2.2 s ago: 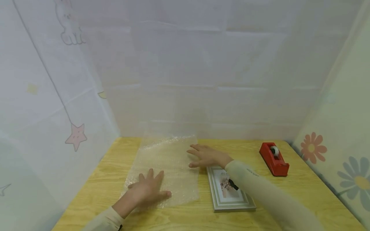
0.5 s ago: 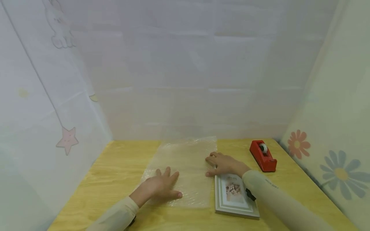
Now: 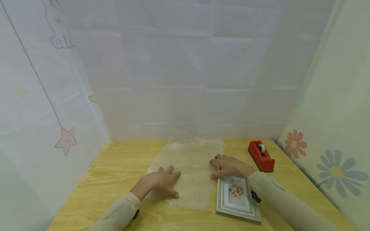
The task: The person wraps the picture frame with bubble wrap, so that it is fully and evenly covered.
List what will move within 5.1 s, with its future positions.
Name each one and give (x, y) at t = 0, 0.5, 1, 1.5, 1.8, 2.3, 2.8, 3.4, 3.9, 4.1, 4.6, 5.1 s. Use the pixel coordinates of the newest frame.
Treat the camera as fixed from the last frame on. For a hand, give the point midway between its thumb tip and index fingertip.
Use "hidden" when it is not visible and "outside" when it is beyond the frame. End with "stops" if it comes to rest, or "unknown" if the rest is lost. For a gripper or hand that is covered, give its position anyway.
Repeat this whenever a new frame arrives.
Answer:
silver picture frame: (236, 194) (236, 194) (236, 194) (236, 194) (236, 194) (240, 204) (236, 199) (227, 190) (232, 183) (231, 179) (224, 180) (199, 165)
left hand: (175, 184) (174, 183) (175, 182) (199, 172) (212, 176) (216, 183) (218, 188) (216, 187) (220, 186) (220, 183) (214, 170) (199, 162)
right hand: (206, 169) (209, 170) (227, 165) (244, 170) (249, 177) (251, 185) (251, 191) (250, 189) (252, 185) (253, 181) (248, 169) (232, 156)

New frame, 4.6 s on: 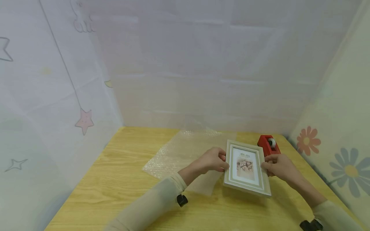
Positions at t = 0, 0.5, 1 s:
silver picture frame: (246, 167) (230, 155) (211, 143)
left hand: (223, 162) (208, 153) (192, 144)
right hand: (257, 163) (242, 150) (224, 138)

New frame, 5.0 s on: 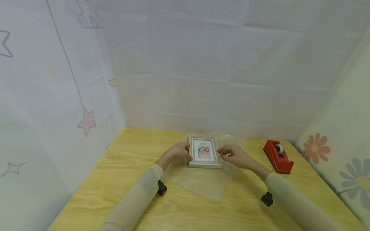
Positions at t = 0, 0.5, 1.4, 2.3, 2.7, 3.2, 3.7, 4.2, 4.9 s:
clear bubble wrap sheet: (204, 163) (204, 163) (204, 162) (204, 158) (204, 156) (203, 153) stops
left hand: (184, 156) (184, 155) (185, 156) (185, 156) (185, 156) (183, 153) (186, 150) (191, 150) (188, 156)
right hand: (214, 154) (220, 174) (212, 180) (210, 170) (211, 164) (209, 157) (209, 152) stops

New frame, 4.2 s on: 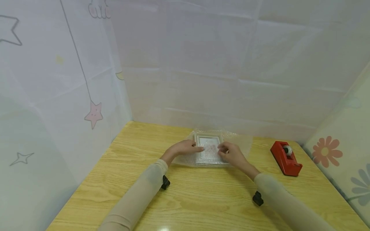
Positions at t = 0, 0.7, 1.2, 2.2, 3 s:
left hand: (196, 148) (193, 153) (209, 157) stops
right hand: (213, 151) (212, 152) (214, 148) (217, 146) (210, 125)

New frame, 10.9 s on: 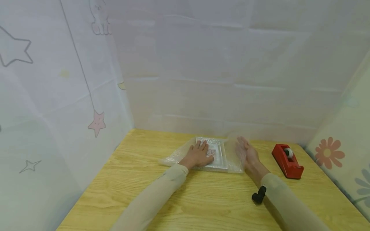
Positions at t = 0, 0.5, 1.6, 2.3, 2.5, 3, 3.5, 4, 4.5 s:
clear bubble wrap sheet: (209, 154) (208, 154) (201, 155) stops
left hand: (206, 150) (206, 150) (205, 149) (199, 148) (200, 149) (199, 150) (198, 146) (197, 142) (194, 141)
right hand: (239, 139) (231, 134) (209, 136) (204, 137) (204, 138) (202, 140) (199, 143) stops

